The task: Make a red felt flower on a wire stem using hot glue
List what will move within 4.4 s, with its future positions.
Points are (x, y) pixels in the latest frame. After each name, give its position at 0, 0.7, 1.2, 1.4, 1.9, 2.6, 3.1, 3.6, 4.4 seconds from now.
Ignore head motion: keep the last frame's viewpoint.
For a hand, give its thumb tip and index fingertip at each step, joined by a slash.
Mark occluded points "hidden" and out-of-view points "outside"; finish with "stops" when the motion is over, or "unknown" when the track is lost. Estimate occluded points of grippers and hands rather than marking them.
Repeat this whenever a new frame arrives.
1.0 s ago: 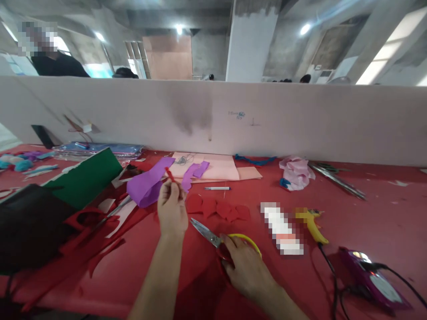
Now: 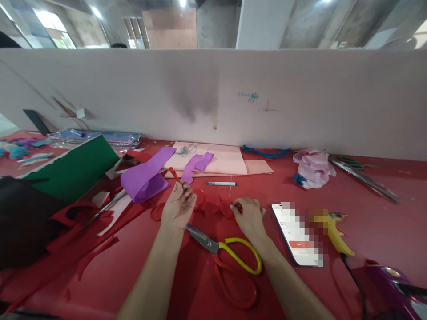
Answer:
red felt bud on wire stem: (175, 175) (194, 179) (189, 178) (189, 178) (195, 178) (239, 204) (241, 207) (239, 205) (235, 206)
red felt petal: (225, 209) (225, 209) (214, 203) (215, 203) (219, 188) (249, 206) (254, 206) (252, 207) (245, 209)
left hand: (181, 182)/(181, 183) (197, 188)/(194, 190) (192, 186)/(191, 188) (193, 186)/(191, 188) (197, 189)/(195, 190) (235, 213)/(231, 204) (239, 216)/(234, 211) (236, 214)/(233, 211) (232, 212)/(229, 209)
right hand: (234, 205)/(234, 207) (230, 204)/(230, 200) (213, 203)/(216, 201) (213, 203)/(216, 198) (216, 186)/(216, 183) (247, 206)/(245, 202) (249, 206)/(246, 199) (251, 207)/(245, 200) (254, 204)/(255, 219)

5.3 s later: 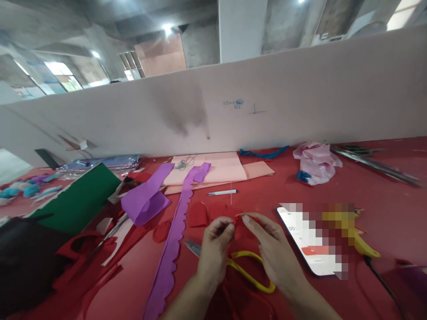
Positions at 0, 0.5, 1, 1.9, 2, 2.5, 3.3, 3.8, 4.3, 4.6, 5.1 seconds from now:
red felt bud on wire stem: (236, 220) (236, 222) (237, 222) (229, 213) (228, 212) (226, 213) (235, 212) (237, 219) (240, 217) (229, 216) (227, 218)
right hand: (244, 218)/(241, 216) (246, 220)/(244, 217) (248, 216)/(246, 215) (244, 215)/(246, 218) (244, 214)/(247, 220) (245, 213)/(243, 208) (237, 219)/(235, 216) (237, 223)/(236, 224) (236, 223)/(234, 223) (232, 225)/(232, 225) (233, 227)/(233, 225)

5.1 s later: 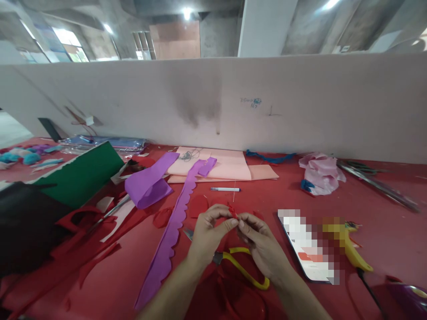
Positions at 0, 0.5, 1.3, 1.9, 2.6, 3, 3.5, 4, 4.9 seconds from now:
red felt bud on wire stem: (234, 213) (234, 215) (238, 221) (238, 225) (246, 224) (247, 225) (245, 219) (245, 215) (246, 215)
left hand: (237, 221)/(236, 219) (233, 221)/(231, 203) (242, 229)/(242, 219) (238, 226)/(239, 224) (237, 223)/(238, 225) (241, 225)/(240, 228) (236, 221)/(238, 224) stops
right hand: (239, 222)/(238, 221) (239, 224)/(239, 221) (239, 223)/(237, 224) (237, 226)/(239, 225) (260, 225)/(258, 225) (260, 221)/(259, 226) (259, 221)/(257, 216) (249, 219)/(249, 216) (250, 218)/(251, 217)

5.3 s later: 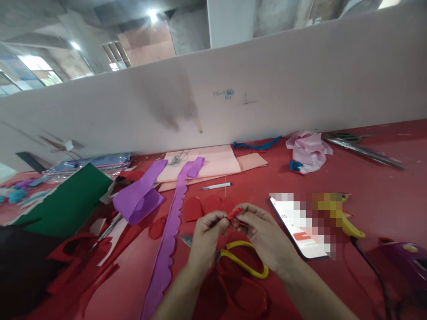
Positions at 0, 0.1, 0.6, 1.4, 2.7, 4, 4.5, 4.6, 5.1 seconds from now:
red felt bud on wire stem: (234, 214) (234, 214) (237, 219) (235, 224) (233, 219) stops
left hand: (228, 220)/(230, 222) (229, 220)/(231, 223) (230, 223)/(230, 227) (230, 225)/(229, 234) (224, 217)/(226, 215) (223, 217)/(223, 215) (226, 218)/(227, 217) stops
right hand: (236, 214)/(237, 214) (237, 214)/(237, 214) (240, 217)/(238, 217) (240, 220)/(236, 221) (242, 214)/(241, 211) (236, 221)/(234, 211) (239, 219)/(235, 220) (239, 219)/(234, 222) (240, 222)/(236, 224)

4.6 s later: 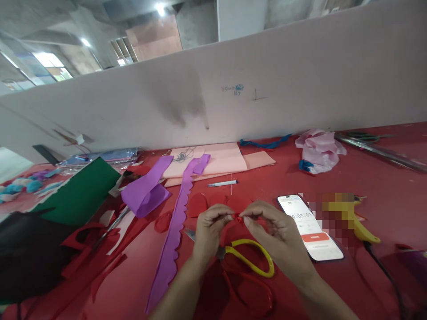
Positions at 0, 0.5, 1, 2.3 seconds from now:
red felt bud on wire stem: (237, 216) (237, 217) (238, 218) (216, 202)
left hand: (234, 217)/(234, 216) (234, 217)/(234, 217) (234, 215)/(237, 217) (212, 204)/(213, 203)
right hand: (247, 217)/(242, 220) (248, 220)/(245, 222) (252, 224)/(245, 223) (248, 273)/(234, 256)

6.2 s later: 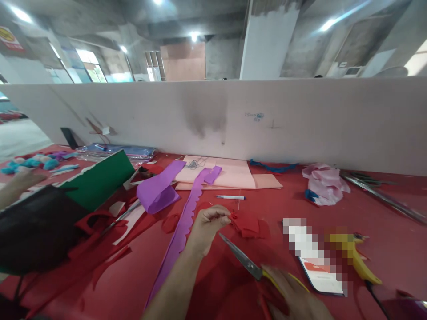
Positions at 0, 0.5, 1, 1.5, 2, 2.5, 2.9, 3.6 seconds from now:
red felt bud on wire stem: (233, 217) (237, 214) (256, 225) (258, 227) (258, 230) (251, 224) (247, 223) (247, 225)
left hand: (233, 219)/(231, 217) (239, 222)/(237, 221) (257, 234)/(255, 234) (258, 236)/(256, 234) (257, 235)/(257, 234) (252, 231)/(250, 230) (250, 228)/(246, 226) (249, 227)/(247, 225)

